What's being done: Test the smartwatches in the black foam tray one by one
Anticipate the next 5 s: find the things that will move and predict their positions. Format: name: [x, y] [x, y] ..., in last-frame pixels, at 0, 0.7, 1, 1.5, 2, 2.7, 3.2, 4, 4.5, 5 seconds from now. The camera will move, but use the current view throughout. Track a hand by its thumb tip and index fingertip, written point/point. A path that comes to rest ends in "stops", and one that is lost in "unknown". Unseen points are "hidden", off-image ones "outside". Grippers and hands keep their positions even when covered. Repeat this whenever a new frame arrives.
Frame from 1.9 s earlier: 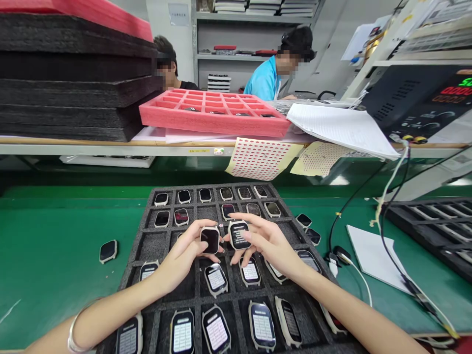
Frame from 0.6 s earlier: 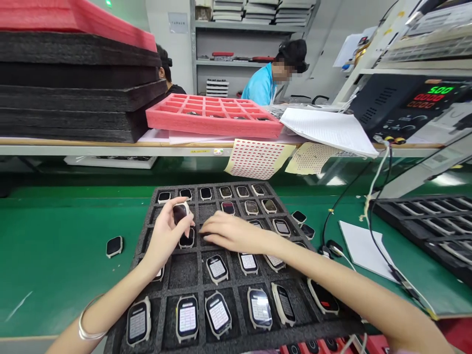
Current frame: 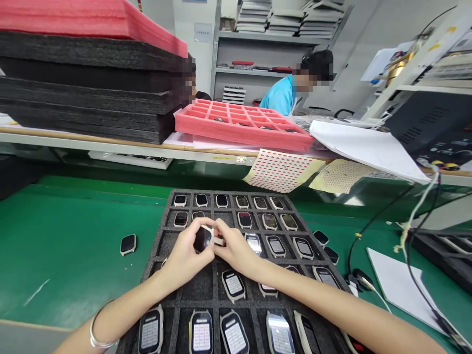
silver smartwatch: [218, 239] [234, 226] [235, 229] [234, 235] [233, 238] [233, 238] [234, 239] [236, 227] [238, 231] [230, 238]
left hand: [212, 243]/[217, 224] [214, 244]/[218, 225] [215, 246]/[219, 227] [213, 248]/[217, 233] [212, 248]/[217, 233] [212, 246]/[216, 230] [212, 245]/[215, 230] [206, 233]/[212, 213] [208, 236]/[215, 216] [212, 235]/[214, 213]
right hand: [207, 241]/[213, 235] [239, 225]/[227, 212] [241, 228]/[227, 214] [238, 234]/[223, 220] [235, 237]/[220, 222] [236, 238]/[220, 224] [236, 241]/[221, 225] [240, 227]/[229, 208] [235, 233]/[227, 213] [229, 253]/[223, 230]

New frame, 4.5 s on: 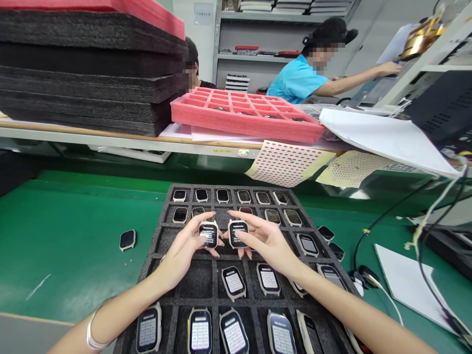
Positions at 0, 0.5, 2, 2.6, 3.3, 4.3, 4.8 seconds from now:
black foam tray: [238, 269] [238, 269] [245, 261] [243, 284] [239, 280] stops
silver smartwatch: [209, 234] [208, 233] [191, 221] [181, 238] hidden [218, 239] [219, 243]
silver smartwatch: [238, 233] [231, 238] [231, 264] stops
silver smartwatch: [293, 217] [293, 217] [293, 217] [293, 217] [296, 215] [250, 241] [250, 244]
left hand: [207, 235]/[215, 213] [211, 234]/[213, 211] [197, 230]/[195, 203] [194, 246]/[186, 214] unknown
right hand: [236, 232]/[228, 211] [230, 251]/[223, 227] [310, 223]/[299, 212] [323, 248]/[313, 232] [302, 212]/[292, 199] [260, 238]/[242, 223] [258, 244]/[243, 227]

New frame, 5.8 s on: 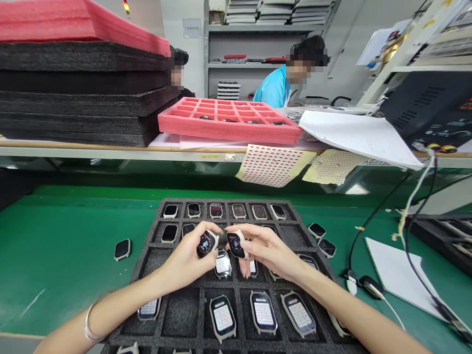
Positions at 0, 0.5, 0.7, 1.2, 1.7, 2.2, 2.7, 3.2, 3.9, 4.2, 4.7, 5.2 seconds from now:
silver smartwatch: [206, 243] [207, 242] [209, 236] [214, 238] [215, 239] [211, 238] [209, 241] [186, 262] [188, 272] stops
silver smartwatch: [236, 244] [238, 245] [240, 241] [244, 240] [245, 240] [283, 237] [294, 236] hidden hidden hidden [297, 235] [297, 235]
silver smartwatch: [271, 234] [271, 234] [271, 234] [271, 234] [271, 234] [271, 234] [271, 234] [270, 234] [274, 201] [259, 206] [258, 224] [250, 228]
silver smartwatch: [240, 235] [240, 235] [240, 235] [240, 235] [240, 235] [240, 235] [240, 235] [240, 235] [241, 235] [242, 231] [221, 226] [217, 232]
left hand: [215, 249]/[222, 234] [216, 248]/[221, 231] [219, 244]/[219, 217] [214, 242]/[222, 222] [217, 243]/[224, 226] [216, 240]/[219, 226] [217, 235]/[218, 227] [192, 271]/[195, 246] [248, 242]/[242, 231] [249, 238]/[246, 230] [228, 209]/[230, 212] [227, 235]/[230, 224]
right hand: [241, 243]/[225, 227] [243, 244]/[226, 227] [246, 238]/[228, 221] [245, 237]/[233, 216] [242, 240]/[232, 217] [280, 247]/[272, 224] [291, 240]/[281, 225] [262, 233]/[266, 234] [279, 203]/[274, 183] [265, 207]/[255, 182] [268, 224]/[252, 200] [257, 229]/[242, 208]

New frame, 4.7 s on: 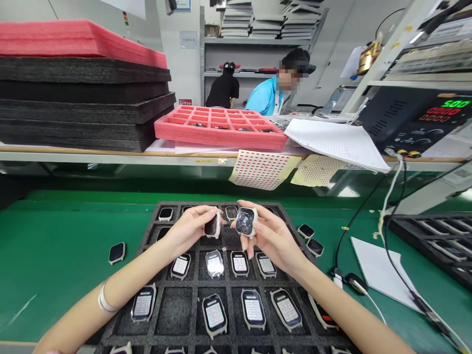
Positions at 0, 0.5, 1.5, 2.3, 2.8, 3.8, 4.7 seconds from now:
silver smartwatch: [246, 221] [238, 225] [235, 231] [235, 233] [236, 233] [239, 230] [261, 232]
left hand: [218, 208]/[221, 212] [218, 233]/[221, 223] [215, 235]/[222, 223] [213, 236]/[220, 225] [213, 236]/[220, 223] [213, 232]/[221, 219] [224, 227]/[222, 221]
right hand: [253, 221]/[240, 200] [244, 226]/[232, 208] [240, 233]/[228, 216] [240, 235]/[227, 216] [241, 235]/[228, 216] [240, 229]/[231, 210] [261, 240]/[253, 219]

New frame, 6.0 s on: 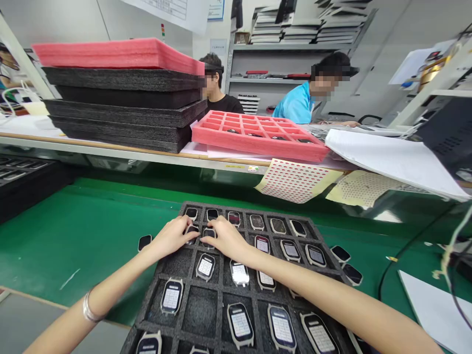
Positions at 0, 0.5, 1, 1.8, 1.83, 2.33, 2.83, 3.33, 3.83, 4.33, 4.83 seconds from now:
silver smartwatch: [192, 232] [217, 212] [220, 221] [224, 230] [224, 230] [221, 226] [220, 227] [222, 226] [224, 221] stops
silver smartwatch: [209, 235] [243, 226] [246, 228] [248, 234] [249, 235] [247, 233] [246, 232] [248, 233] [249, 228] [252, 229] [243, 231]
left hand: [198, 231]/[193, 232] [223, 205]/[227, 205] [230, 230]/[231, 213] [233, 237]/[237, 223] [233, 237]/[237, 222] [234, 239]/[236, 218] [235, 239]/[235, 218] [232, 233]/[233, 218] [223, 225]/[228, 207] [225, 231]/[234, 216] [227, 227]/[232, 214]
right hand: [203, 238]/[207, 235] [241, 220]/[235, 209] [251, 228]/[238, 210] [254, 231]/[240, 217] [254, 230]/[240, 216] unknown

